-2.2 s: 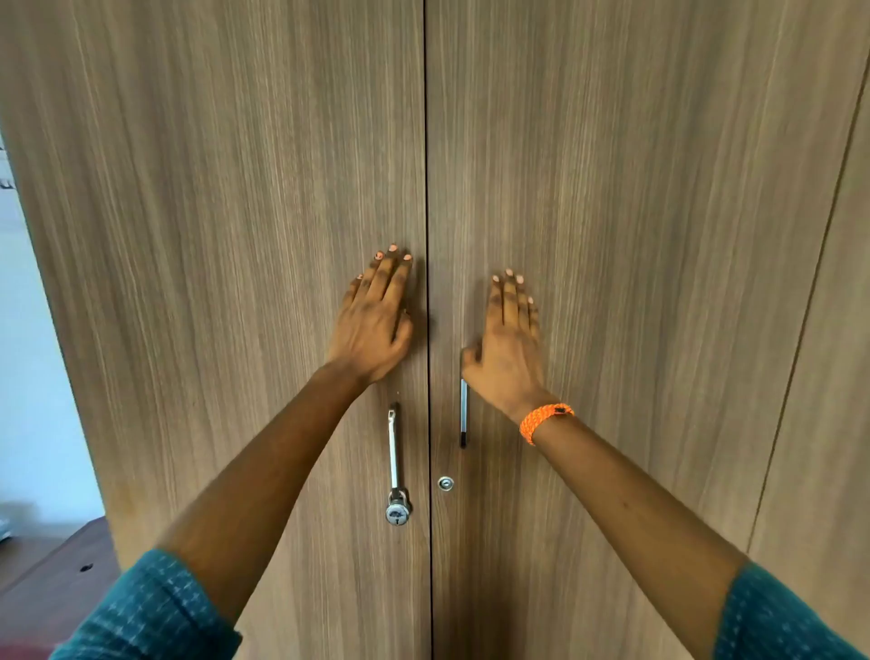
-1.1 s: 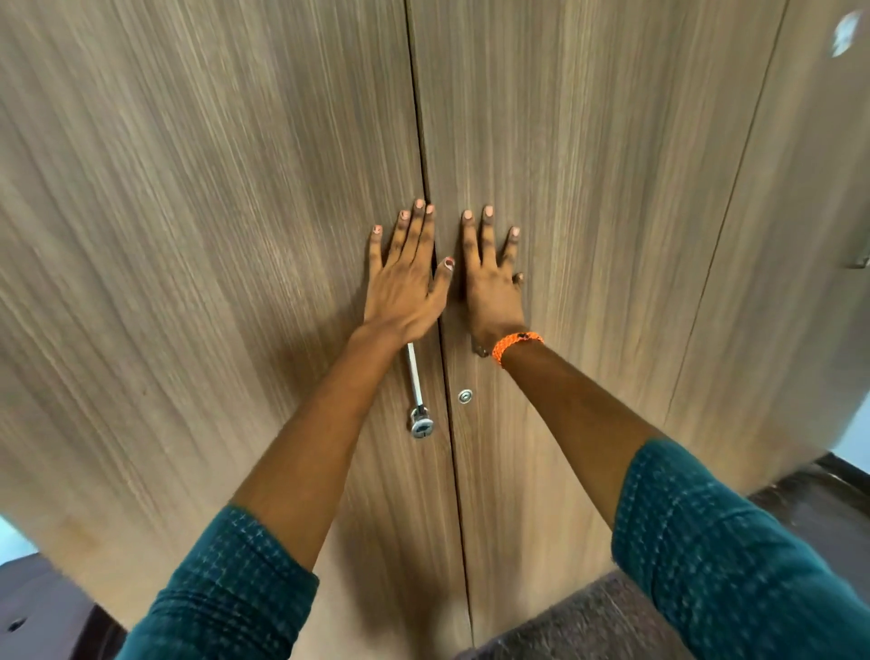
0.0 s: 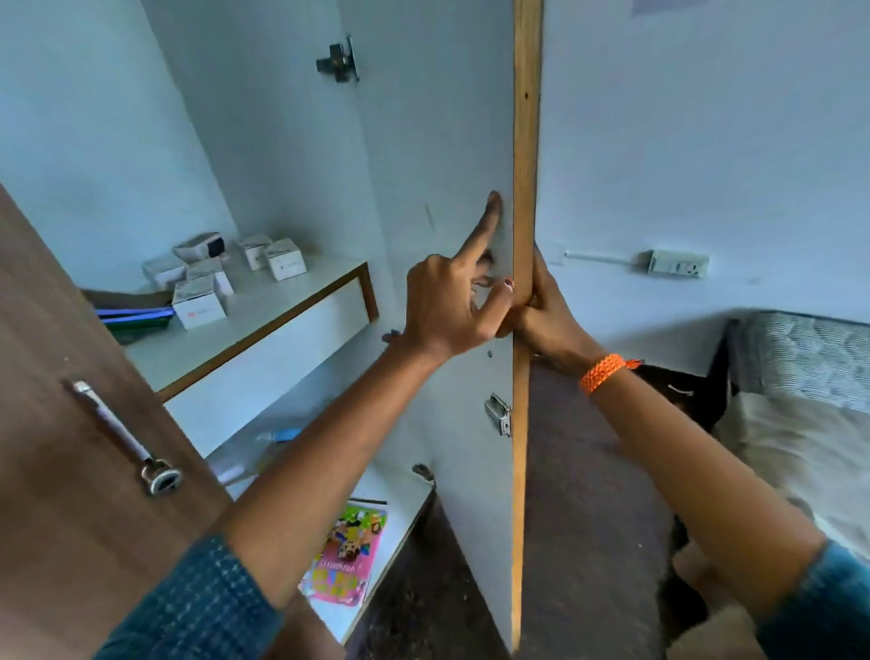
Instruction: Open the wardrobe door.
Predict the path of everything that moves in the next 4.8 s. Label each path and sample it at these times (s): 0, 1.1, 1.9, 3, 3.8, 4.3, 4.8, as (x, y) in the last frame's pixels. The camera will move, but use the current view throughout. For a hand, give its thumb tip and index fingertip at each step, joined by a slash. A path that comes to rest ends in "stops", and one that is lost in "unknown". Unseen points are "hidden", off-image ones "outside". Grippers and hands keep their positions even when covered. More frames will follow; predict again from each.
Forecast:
right wooden wardrobe door: (455, 313) (522, 220) (372, 213) stops
left wooden wardrobe door: (88, 476) (88, 476) (88, 476) outside outside outside hidden
left hand: (507, 273)/(487, 195) (597, 232)/(624, 178) (448, 229)/(451, 196) (63, 210)/outside unknown
right hand: (494, 320)/(498, 246) (653, 224)/(643, 203) (492, 249)/(500, 192) (24, 296)/(31, 262) (29, 570)/(12, 521) unknown

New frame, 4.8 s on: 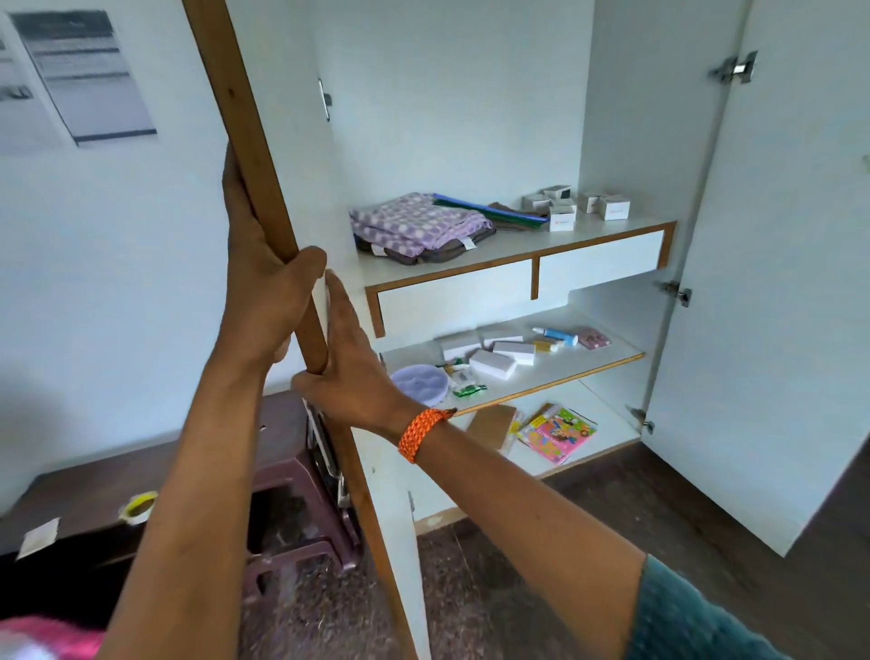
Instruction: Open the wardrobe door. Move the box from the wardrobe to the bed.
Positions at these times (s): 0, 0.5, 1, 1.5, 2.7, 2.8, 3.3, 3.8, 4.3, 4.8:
white Halley 20K box: (561, 218) (561, 218) (561, 218) (561, 218) (573, 195) (572, 198) (570, 201) (563, 210) (559, 215) (561, 220)
white Halley 20K box: (613, 207) (613, 207) (613, 207) (613, 207) (606, 196) (597, 199) (600, 195) (591, 200) (585, 209) (582, 208)
left hand: (320, 259)/(261, 158) (496, 238)/(463, 135) (552, 222)/(545, 193) (539, 213)/(540, 204) (574, 190)/(573, 190) (572, 191)/(571, 192) (575, 189)/(571, 193) (578, 201)/(568, 203) (561, 180)/(549, 189) (561, 206)/(566, 203)
right hand: (293, 379)/(332, 271) (451, 335)/(436, 312) (587, 243)/(583, 226) (581, 217)/(577, 211) (620, 197)/(603, 197) (613, 197)/(600, 197) (611, 183)/(606, 187) (582, 184)/(583, 180) (582, 174)/(582, 182) (581, 206)/(585, 202)

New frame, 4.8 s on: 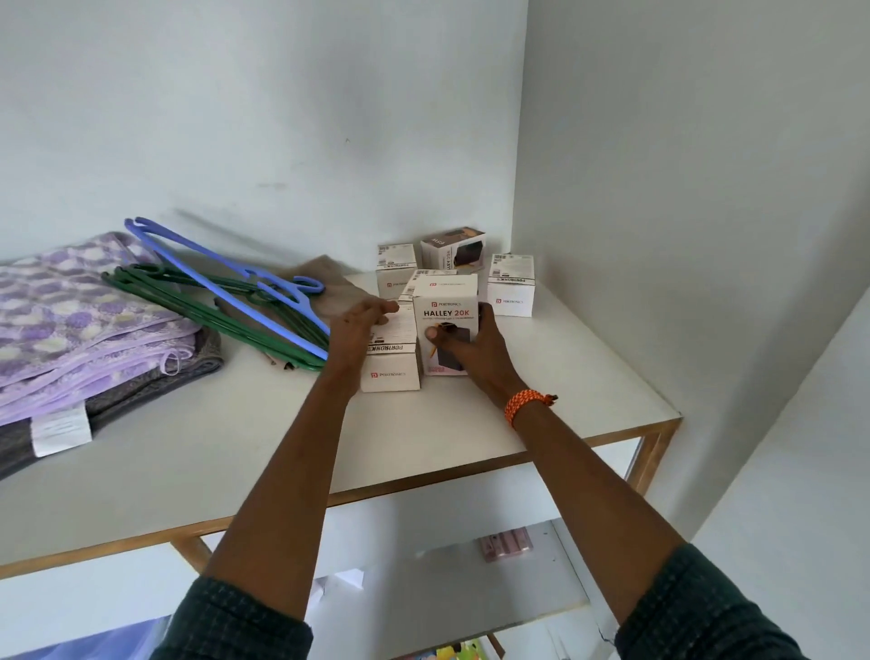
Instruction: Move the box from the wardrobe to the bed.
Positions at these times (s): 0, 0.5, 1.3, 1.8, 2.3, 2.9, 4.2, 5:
white Halley 20K box: (390, 351) (426, 357) (458, 369) (432, 326) (422, 308) (328, 344) hidden hidden
white Halley 20K box: (447, 324) (477, 311) (498, 303) (518, 298) (486, 304) (423, 344) hidden hidden
left hand: (381, 321)/(399, 313) (399, 329)/(416, 287) (462, 397)/(455, 327) (435, 313)/(430, 302) (437, 319)/(407, 289) (321, 353)/(314, 351) unknown
right hand: (430, 330)/(454, 311) (465, 304)/(481, 293) (486, 300)/(514, 302) (510, 297)/(511, 290) (480, 305)/(484, 293) (406, 344)/(422, 350) unknown

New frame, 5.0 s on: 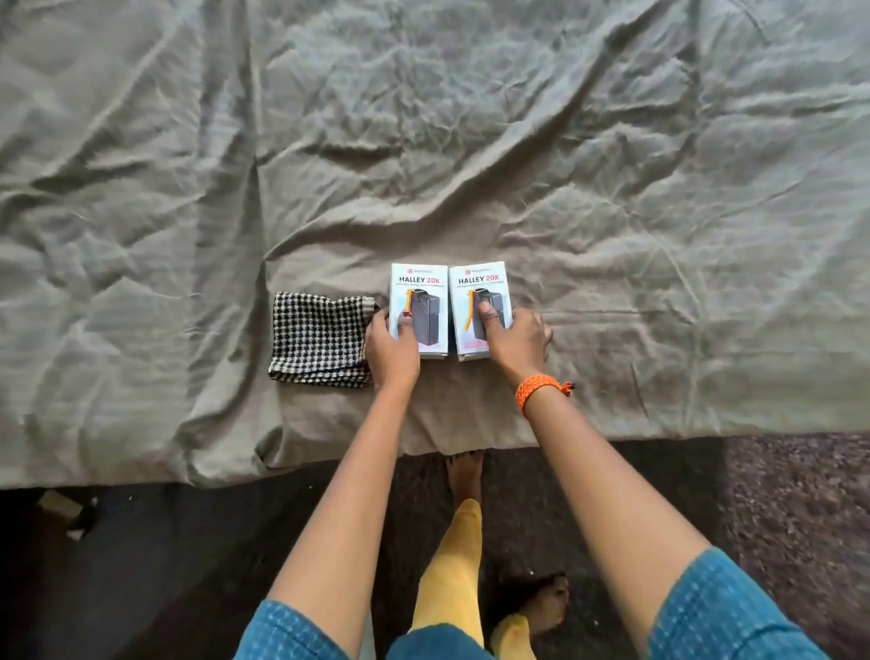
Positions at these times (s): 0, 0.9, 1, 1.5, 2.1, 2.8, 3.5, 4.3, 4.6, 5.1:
white Halley 20K box: (419, 310) (448, 351) stops
white Halley 20K box: (480, 310) (508, 345) stops
left hand: (405, 318)/(398, 315) (616, 420)/(619, 363) (692, 488)/(710, 436) outside unknown
right hand: (484, 301)/(501, 316) (661, 428)/(678, 399) (738, 522)/(756, 494) outside unknown

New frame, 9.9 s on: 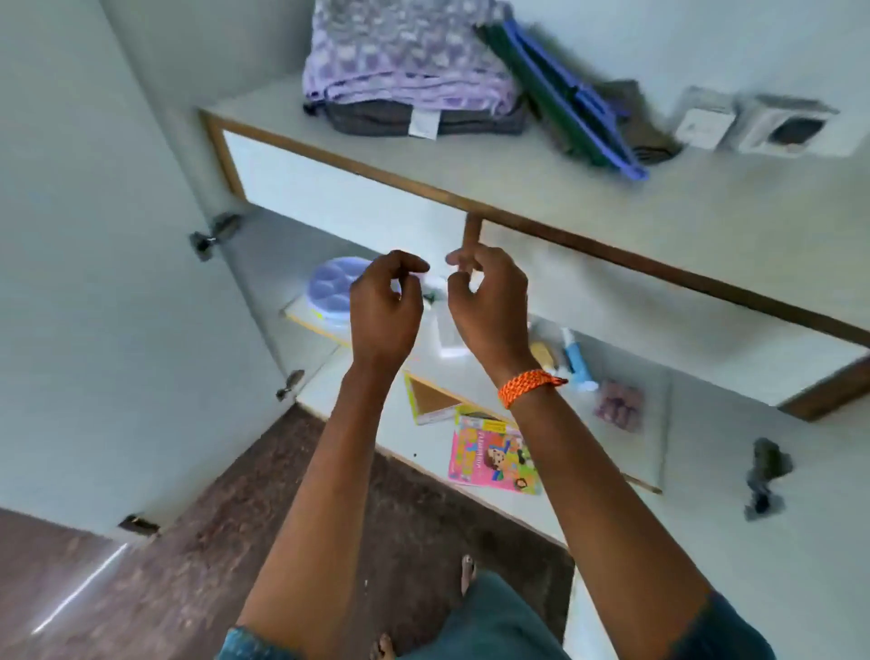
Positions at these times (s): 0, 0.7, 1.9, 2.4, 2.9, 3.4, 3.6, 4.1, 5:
white Halley 20K box: (704, 118) (704, 118) (742, 99) (733, 124) (735, 120) (552, 206) (421, 318) outside outside
white Halley 20K box: (782, 125) (782, 125) (778, 122) (806, 123) (816, 131) (664, 199) (506, 305) (264, 556) outside
left hand: (419, 277)/(439, 269) (728, 139)/(733, 118) (775, 74)/(760, 39) (791, 44)/(772, 76) (770, 84)/(751, 93) (544, 179)/(567, 193) (410, 300)/(436, 308) outside/(197, 637) unknown
right hand: (477, 273)/(463, 258) (797, 148)/(796, 132) (760, 138)/(794, 103) (791, 135)/(808, 117) (799, 143)/(792, 127) (642, 220)/(629, 201) (495, 321)/(486, 308) (269, 561)/(251, 562) outside

